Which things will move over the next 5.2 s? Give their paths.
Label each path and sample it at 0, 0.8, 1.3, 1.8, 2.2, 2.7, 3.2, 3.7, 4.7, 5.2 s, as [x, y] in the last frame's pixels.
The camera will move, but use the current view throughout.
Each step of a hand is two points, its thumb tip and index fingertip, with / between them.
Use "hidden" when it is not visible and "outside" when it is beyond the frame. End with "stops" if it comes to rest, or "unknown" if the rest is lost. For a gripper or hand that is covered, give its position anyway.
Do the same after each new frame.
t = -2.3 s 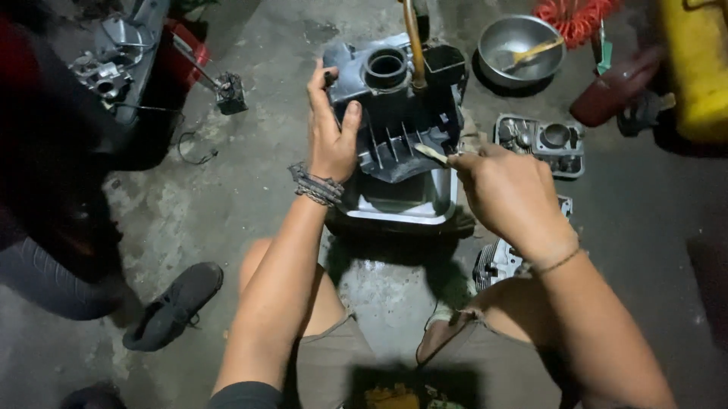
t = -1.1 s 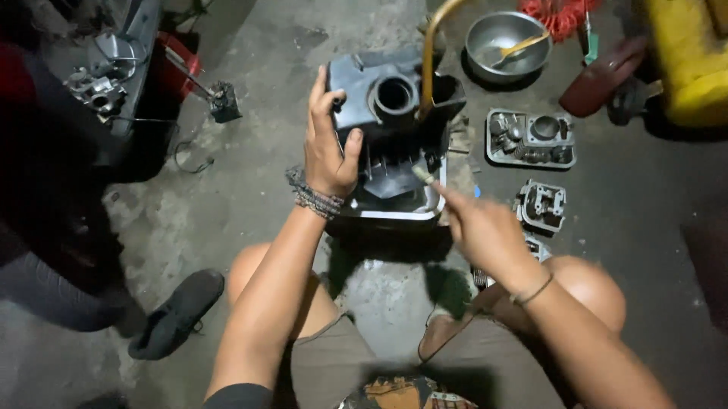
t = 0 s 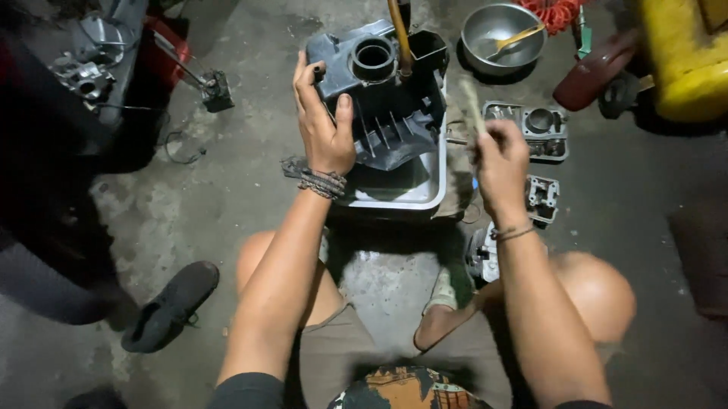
small scrubbing toothbrush: [474, 114] [441, 174] [426, 197] stops
plastic bottle of green liquid with blue cap: [472, 199] [471, 206] [471, 208] [505, 179] [503, 156] [463, 163] [451, 159] [444, 165] [448, 186] [463, 188]
right hand: [482, 134]/[478, 133] [447, 169]/[450, 161] [466, 205]/[486, 190] [495, 170]/[525, 172] [493, 145]/[512, 113] [428, 160]/[473, 127] [418, 154]/[466, 123] [411, 163]/[455, 124] [425, 200]/[450, 138] [448, 215]/[479, 176]

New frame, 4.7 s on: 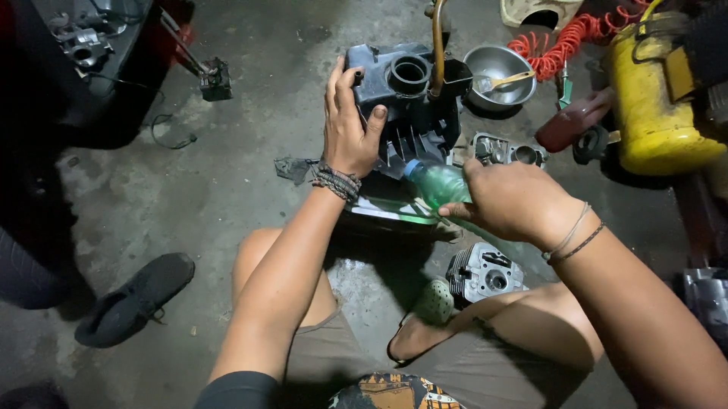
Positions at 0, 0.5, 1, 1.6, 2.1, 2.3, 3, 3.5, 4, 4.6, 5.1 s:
black plastic air filter box with hose: [406, 110] [407, 110] [407, 108] [407, 108] [406, 109] [406, 108] [408, 109] [407, 109] [409, 111] [425, 112] [420, 105]
plastic bottle of green liquid with blue cap: [472, 201] [485, 205] [484, 197] [479, 193] [489, 184] [488, 183] [484, 177] [476, 187] [481, 178] [530, 176] [462, 231]
right hand: [441, 213]/[466, 158] [460, 229]/[491, 197] [461, 222]/[500, 188] [452, 220]/[492, 190] [467, 212]/[512, 190] [468, 209]/[502, 196] [463, 201]/[488, 181] [453, 208]/[484, 184] [472, 204]/[486, 154] [525, 171]/[555, 192] [454, 223]/[466, 214]

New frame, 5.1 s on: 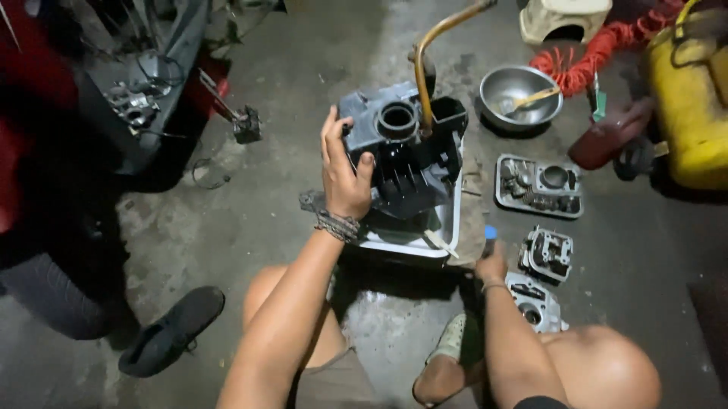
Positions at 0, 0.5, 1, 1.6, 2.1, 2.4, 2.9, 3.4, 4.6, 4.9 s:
small scrubbing toothbrush: [441, 243] [441, 243] [439, 238] [430, 209] [407, 200] [415, 197] [422, 220] [456, 203] [453, 223] [461, 219]
left hand: [370, 154]/[351, 120] [373, 155]/[351, 122] [375, 157]/[352, 122] [381, 162]/[362, 134] [378, 164]/[360, 136] [390, 163]/[366, 136] [372, 157]/[359, 135] [371, 156]/[358, 130] [364, 160]/[354, 134] [364, 160]/[357, 135]
right hand: [476, 254]/[489, 243] [495, 201]/[499, 195] [433, 237]/[446, 232] [457, 232]/[439, 214] [430, 225]/[408, 200] [432, 230]/[416, 204] [443, 252]/[427, 226] [482, 228]/[458, 204] [471, 252]/[455, 233] [478, 252]/[463, 236]

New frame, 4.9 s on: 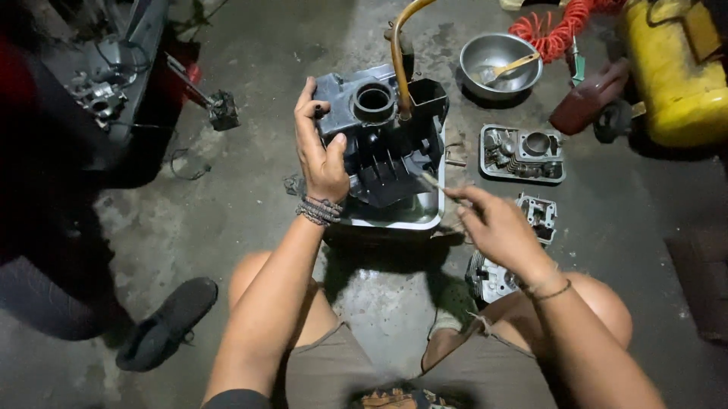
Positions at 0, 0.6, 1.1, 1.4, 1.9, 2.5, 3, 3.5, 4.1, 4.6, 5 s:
small scrubbing toothbrush: [442, 190] [442, 191] [435, 189] [425, 184] [423, 171] [422, 161] [445, 167] [409, 160] [411, 177] [421, 170] [433, 174]
left hand: [340, 134]/[330, 109] [339, 136]/[329, 108] [344, 136]/[332, 108] [341, 137]/[329, 109] [345, 135]/[333, 107] [348, 134]/[333, 106] [346, 135]/[333, 108] [353, 134]/[336, 106] stops
right hand: [460, 221]/[444, 206] [459, 219]/[445, 204] [450, 206]/[435, 193] [439, 194]/[426, 185] [439, 197]/[429, 183] [440, 189]/[434, 169] [460, 179]/[449, 174] [431, 180]/[418, 167] [415, 183]/[430, 196] [436, 184]/[427, 169] [448, 188]/[441, 173]

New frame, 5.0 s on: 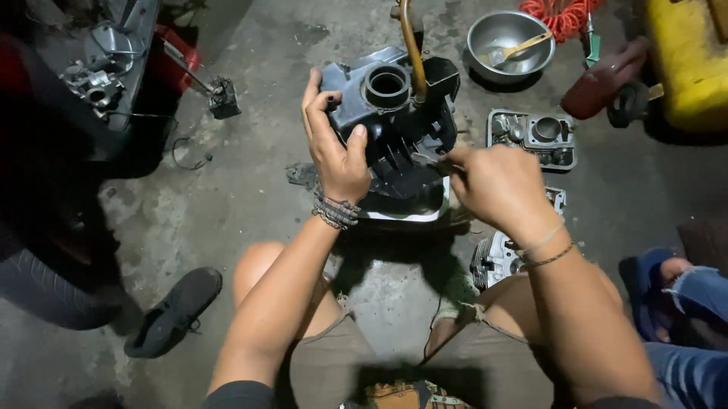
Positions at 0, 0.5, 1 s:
small scrubbing toothbrush: [440, 161] [432, 161] [418, 154]
right hand: [456, 176]/[449, 160] [441, 182]/[441, 175] [440, 182]/[431, 159]

